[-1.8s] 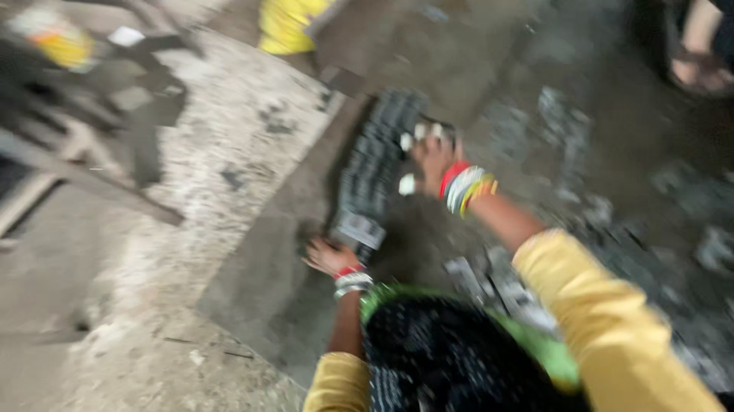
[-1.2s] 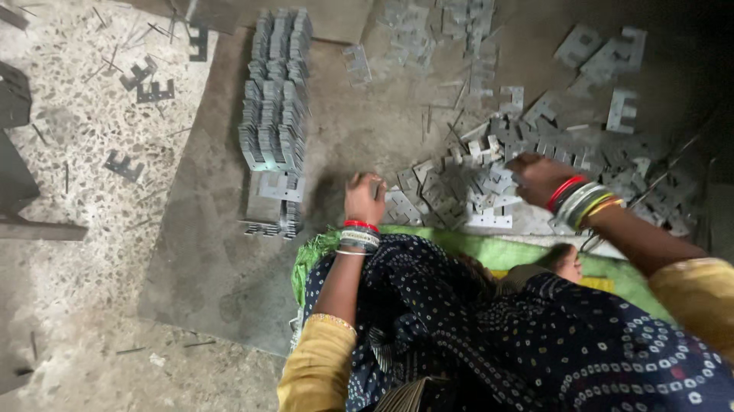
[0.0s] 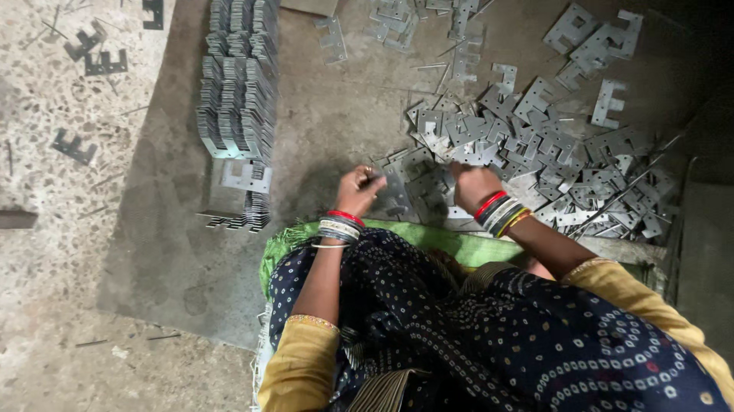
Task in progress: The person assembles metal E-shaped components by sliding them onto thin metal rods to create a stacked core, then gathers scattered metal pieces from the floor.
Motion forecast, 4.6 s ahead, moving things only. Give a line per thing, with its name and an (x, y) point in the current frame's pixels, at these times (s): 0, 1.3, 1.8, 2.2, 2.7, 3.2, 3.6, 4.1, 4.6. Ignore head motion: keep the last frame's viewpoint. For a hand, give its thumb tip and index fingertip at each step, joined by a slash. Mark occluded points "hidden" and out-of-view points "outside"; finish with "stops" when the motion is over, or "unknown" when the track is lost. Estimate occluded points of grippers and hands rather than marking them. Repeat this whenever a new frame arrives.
stack of E-shaped metal plates: (388, 192) (390, 182) (388, 182) (380, 182) (372, 181) (383, 183) stops
left hand: (382, 180)/(378, 176) (373, 162)/(383, 148) (356, 155)/(393, 153) (343, 163)/(373, 148) (340, 162)/(368, 144) (349, 157)/(381, 147) (353, 158)/(377, 147) (336, 162)/(377, 147) (365, 164)/(371, 143)
right hand: (462, 185)/(458, 166) (456, 160)/(461, 134) (438, 169)/(432, 146) (449, 137)/(451, 115) (423, 156)/(431, 151) (447, 166)/(440, 147) (462, 143)/(457, 135) (445, 167)/(444, 136) (443, 160)/(433, 149)

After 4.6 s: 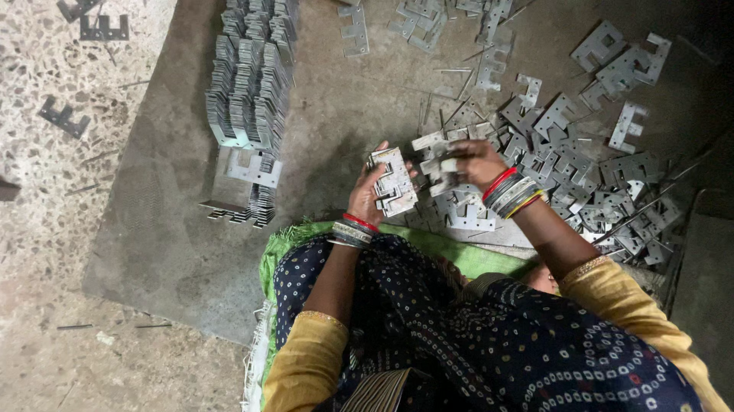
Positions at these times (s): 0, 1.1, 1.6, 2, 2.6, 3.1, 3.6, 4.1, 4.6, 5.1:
left hand: (379, 165)/(386, 145) (364, 155)/(395, 147) (351, 157)/(391, 147) (349, 158)/(393, 153) (351, 155)/(385, 157) (350, 153)/(384, 159) (346, 150)/(389, 157) (349, 152)/(383, 160) (361, 153)/(388, 161) (348, 150)/(392, 158)
right hand: (454, 168)/(445, 156) (461, 161)/(447, 153) (465, 199)/(470, 197) (446, 170)/(441, 149) (433, 173)/(425, 152) (421, 186)/(422, 158) (434, 174)/(432, 151) (438, 191)/(441, 163) (461, 157)/(441, 155) (444, 194)/(429, 174)

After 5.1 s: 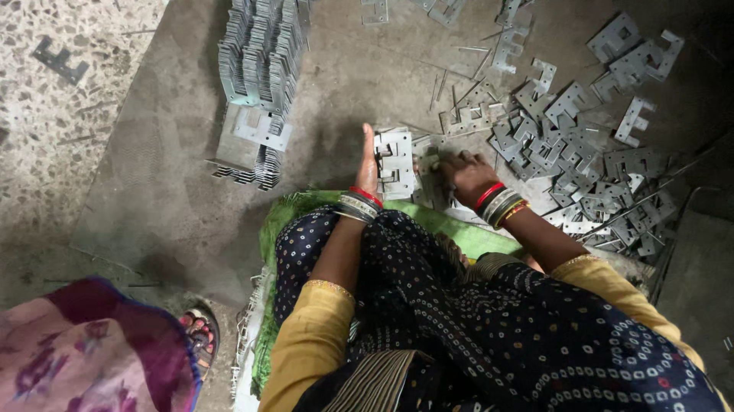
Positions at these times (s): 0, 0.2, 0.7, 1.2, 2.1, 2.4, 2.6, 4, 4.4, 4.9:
left hand: (363, 127)/(407, 140) (367, 129)/(404, 143) (369, 128)/(404, 140) (365, 128)/(400, 134) (357, 129)/(394, 136) (359, 129)/(393, 136) (357, 130)/(389, 137) (376, 132)/(412, 139) (383, 135)/(414, 145) (387, 132)/(419, 149)
right hand: (454, 183)/(442, 161) (468, 168)/(461, 158) (424, 173)/(441, 149) (449, 150)/(450, 140) (453, 160)/(448, 139) (422, 160)/(427, 145) (411, 178)/(424, 144) (434, 170)/(460, 163) (457, 172)/(463, 154) (487, 203)/(482, 190)

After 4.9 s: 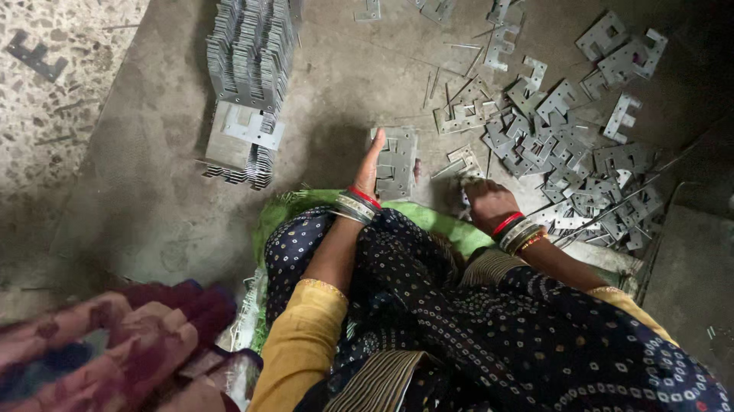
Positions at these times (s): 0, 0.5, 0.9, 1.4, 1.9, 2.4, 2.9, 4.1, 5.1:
stack of E-shaped metal plates: (393, 162) (396, 164) (394, 165) (400, 163) (390, 159) (395, 155) (413, 163) (428, 160) (424, 158)
left hand: (378, 130)/(411, 147) (386, 136)/(410, 141) (392, 143)/(410, 151) (380, 139)/(411, 146) (383, 136)/(403, 137) (373, 130)/(403, 135) (427, 163)/(426, 148) (409, 119)/(419, 108) (267, 94)/(277, 86)
right hand: (478, 202)/(473, 189) (478, 158)/(476, 147) (468, 173)/(491, 152) (480, 139)/(479, 115) (445, 191)/(437, 173) (483, 130)/(483, 120) (482, 169)/(488, 131) (429, 178)/(451, 125) (436, 175)/(437, 135)

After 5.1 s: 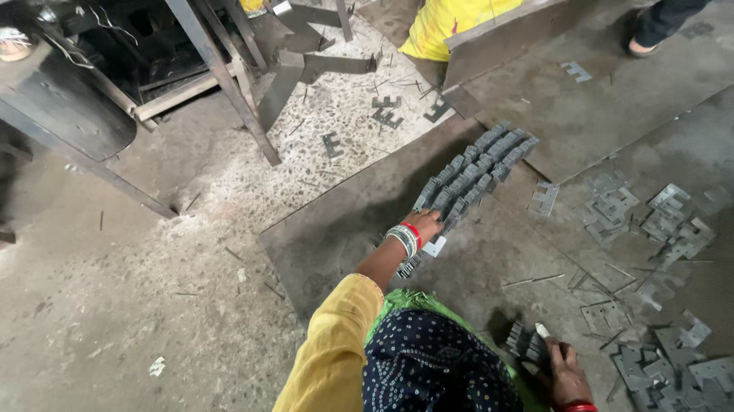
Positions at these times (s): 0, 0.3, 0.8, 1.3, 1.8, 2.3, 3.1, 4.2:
stack of E-shaped metal plates: (528, 344) (527, 355) (544, 360) (548, 364) (509, 314) (415, 206) (398, 214) (398, 214)
left hand: (428, 232)/(437, 230) (442, 226)/(442, 210) (531, 368)/(575, 329) (524, 361)/(534, 341) (509, 333)/(497, 307) (401, 227)/(413, 217) (499, 306)/(517, 278) (522, 201)/(506, 191)
right hand: (533, 367)/(547, 333) (541, 373)/(547, 344) (540, 383)/(554, 352) (543, 381)/(568, 358) (537, 379)/(555, 362) (538, 376)/(555, 355) (607, 408)/(617, 394) outside

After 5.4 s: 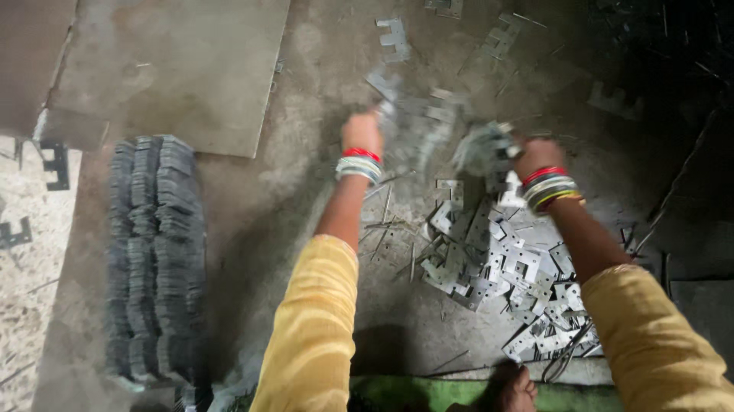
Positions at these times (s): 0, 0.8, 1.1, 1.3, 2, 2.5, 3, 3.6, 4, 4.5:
thin stack of E-shaped metal plates: hidden (367, 319) (356, 341) (348, 343) (339, 358) (346, 368) (361, 371) (368, 360) stops
left hand: (372, 123)/(374, 124) (355, 308)/(362, 302) (355, 345)/(354, 325) (347, 351)/(348, 330) (325, 342)/(342, 331) (332, 362)/(347, 329) (332, 350)/(368, 336) (334, 338)/(377, 328) stops
right hand: (519, 156)/(523, 152) (434, 304)/(415, 278) (435, 291)/(423, 277) (409, 332)/(396, 310) (386, 334)/(375, 316) (394, 301)/(375, 279) (476, 277)/(471, 251) (450, 281)/(463, 268) (447, 290)/(452, 272) (508, 266)/(510, 251)

